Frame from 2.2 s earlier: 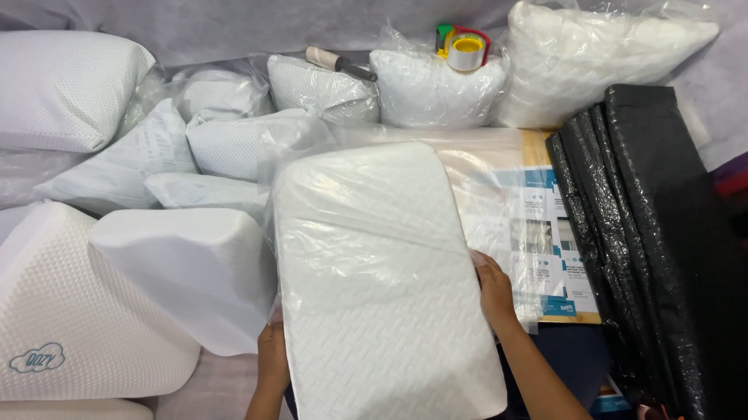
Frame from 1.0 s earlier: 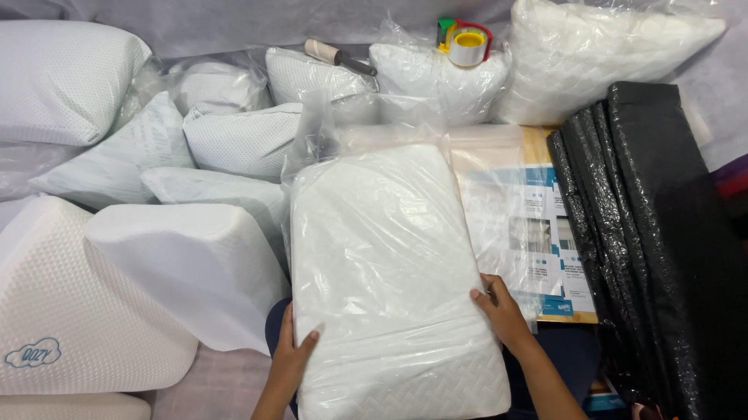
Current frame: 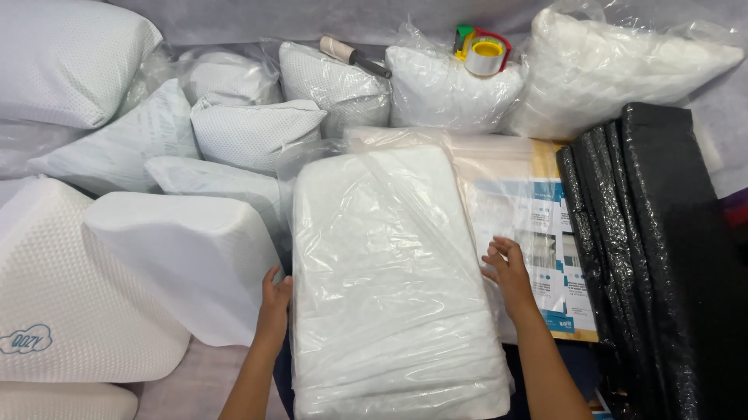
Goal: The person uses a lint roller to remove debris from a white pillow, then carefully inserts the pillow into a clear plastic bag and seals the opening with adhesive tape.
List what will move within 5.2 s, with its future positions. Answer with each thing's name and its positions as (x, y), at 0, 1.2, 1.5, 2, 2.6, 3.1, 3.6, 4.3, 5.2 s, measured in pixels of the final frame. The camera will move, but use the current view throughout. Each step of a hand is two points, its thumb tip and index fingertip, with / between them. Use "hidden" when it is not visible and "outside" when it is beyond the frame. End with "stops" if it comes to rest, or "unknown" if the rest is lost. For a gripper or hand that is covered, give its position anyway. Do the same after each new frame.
white rectangular foam pillow: (392, 286) (394, 215) (395, 217) (392, 245) (402, 232) (402, 224) (398, 233) (389, 275) (389, 275)
clear plastic bag: (389, 278) (396, 233) (395, 235) (390, 274) (399, 253) (397, 250) (396, 251) (392, 281) (388, 295)
left hand: (287, 278)/(278, 267) (294, 275)/(290, 262) (297, 280)/(293, 267) (315, 362)/(293, 326) (337, 339)/(303, 298) (320, 364)/(304, 325) (336, 352)/(309, 295) (302, 387)/(285, 336) outside/(256, 383)
right hand: (490, 253)/(493, 238) (489, 267)/(502, 250) (483, 273)/(499, 263) (457, 356)/(492, 311) (464, 338)/(501, 317) (483, 339)/(497, 323) (471, 356)/(492, 313) (504, 380)/(527, 336) (516, 403)/(522, 375)

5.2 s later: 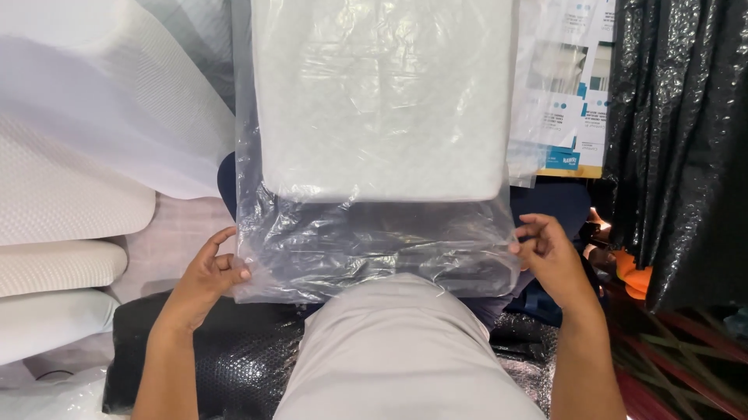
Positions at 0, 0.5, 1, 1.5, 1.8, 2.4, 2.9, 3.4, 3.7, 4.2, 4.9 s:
left hand: (251, 274)/(238, 233) (246, 286)/(235, 250) (236, 285)/(228, 255) (228, 281)/(232, 271) (238, 299)/(236, 264) (236, 283)/(233, 274) (219, 259)/(224, 252) (217, 258)/(226, 247) (261, 287)/(242, 251) (257, 273)/(258, 267) (238, 255)/(240, 254)
right hand: (512, 246)/(523, 220) (500, 275)/(507, 240) (507, 275)/(509, 259) (520, 273)/(517, 247) (518, 275)/(519, 258) (524, 299)/(523, 267) (524, 283)/(522, 268) (521, 282)/(513, 264) (524, 268)/(522, 260) (528, 266)/(527, 255) (541, 245)/(533, 243)

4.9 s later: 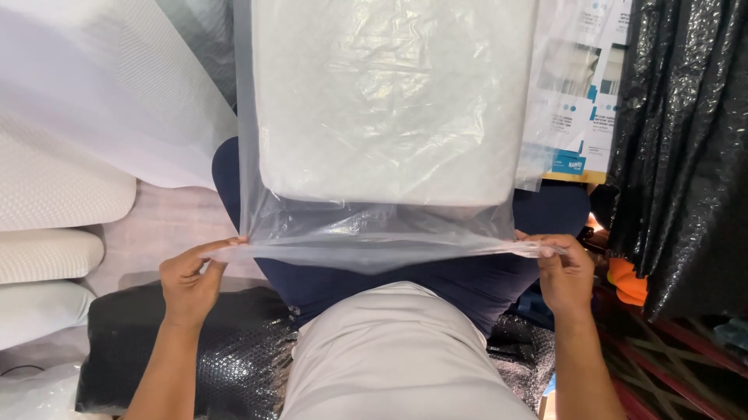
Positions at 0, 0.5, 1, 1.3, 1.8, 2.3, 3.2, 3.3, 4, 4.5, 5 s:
clear plastic bag: (386, 121) (385, 117) (384, 118) (384, 122) (389, 126) (387, 105) (387, 108) (386, 108) (392, 88) (406, 39) (414, 55)
left hand: (237, 251)/(239, 249) (224, 248)/(225, 243) (185, 241)/(207, 240) (181, 272)/(227, 241) (251, 268)/(247, 262) (225, 237)/(232, 237) (208, 226)/(230, 225) (210, 222)/(234, 223) (217, 230)/(235, 225) (231, 201)/(247, 199) (253, 210)/(236, 186)
right hand: (544, 246)/(536, 244) (555, 243)/(542, 238) (557, 246)/(545, 243) (556, 236)/(543, 232) (556, 253)/(553, 247) (566, 235)/(562, 235) (586, 217)/(570, 230) (583, 220)/(566, 231) (601, 225)/(576, 226) (596, 193)/(578, 201) (590, 179)/(574, 183)

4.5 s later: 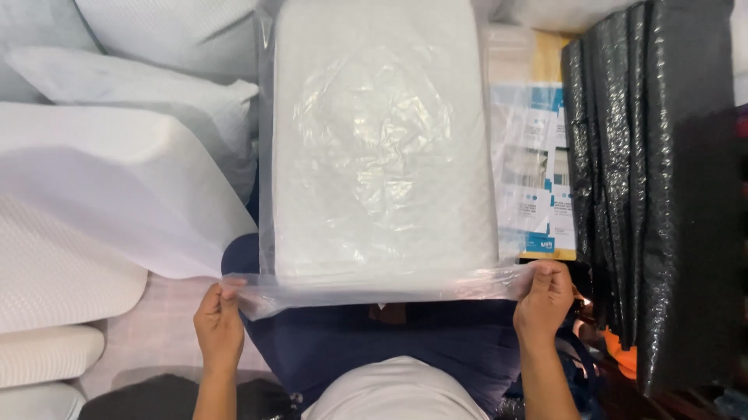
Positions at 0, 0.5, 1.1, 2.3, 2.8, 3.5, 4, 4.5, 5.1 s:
colorful tape dispenser with tape roll: hidden outside outside outside outside outside (372, 179) (375, 210) (375, 218)
left hand: (231, 288)/(245, 285) (253, 295)/(239, 275) (364, 301)/(348, 275) unknown
right hand: (546, 265)/(534, 272) (542, 252)/(530, 257) (430, 304)/(442, 275) outside outside (447, 64)/(451, 40) (432, 185)/(442, 137) (394, 178)/(402, 174) (404, 167)/(410, 171)

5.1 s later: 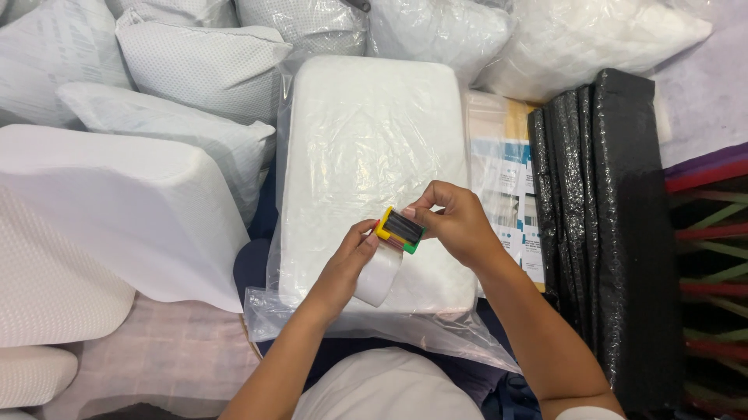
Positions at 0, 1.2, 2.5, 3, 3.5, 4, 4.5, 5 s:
colorful tape dispenser with tape roll: (387, 252) (379, 249) (379, 234) (368, 236) (393, 232) (418, 139) (465, 14) (483, 14)
small strip of clear tape: hidden hidden hidden (411, 221) hidden hidden hidden (376, 137)
left hand: (372, 231)/(376, 223) (384, 216)/(392, 212) (386, 215)/(384, 212) (350, 202)/(368, 203) (338, 195)/(380, 195) (331, 177)/(345, 165) (343, 222)/(343, 211) (384, 173)/(380, 150)
right hand: (410, 211)/(414, 215) (403, 211)/(404, 215) (396, 204)/(395, 212) (421, 208)/(413, 214) (405, 272)/(394, 262) (437, 176)/(422, 172) (468, 29)/(465, 26) (438, 122)/(442, 96)

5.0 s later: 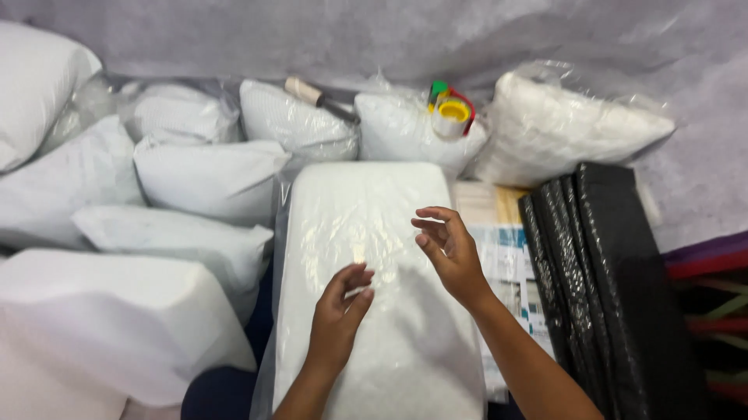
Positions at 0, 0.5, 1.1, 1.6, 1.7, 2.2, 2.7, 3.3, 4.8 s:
clear plastic bag: (372, 292) (372, 292) (372, 292) (372, 292) (372, 292) (372, 292) (378, 326) (378, 316) (376, 300)
small strip of clear tape: (360, 257) (392, 335) (375, 374) (386, 369) (390, 366) (384, 378) hidden hidden hidden
left hand: (369, 295)/(365, 267) (391, 341)/(394, 338) (372, 374)/(372, 326) (365, 365)/(365, 339) (354, 364)/(362, 344) (385, 382)/(383, 369) outside/(367, 408) outside/(357, 419) outside/(224, 415)
right hand: (419, 240)/(421, 214) (396, 345)/(408, 305) (410, 354)/(388, 350) (390, 371)/(392, 371) (395, 367)/(399, 366) (390, 373)/(392, 379) outside/(457, 417) outside (523, 415)/(533, 382)

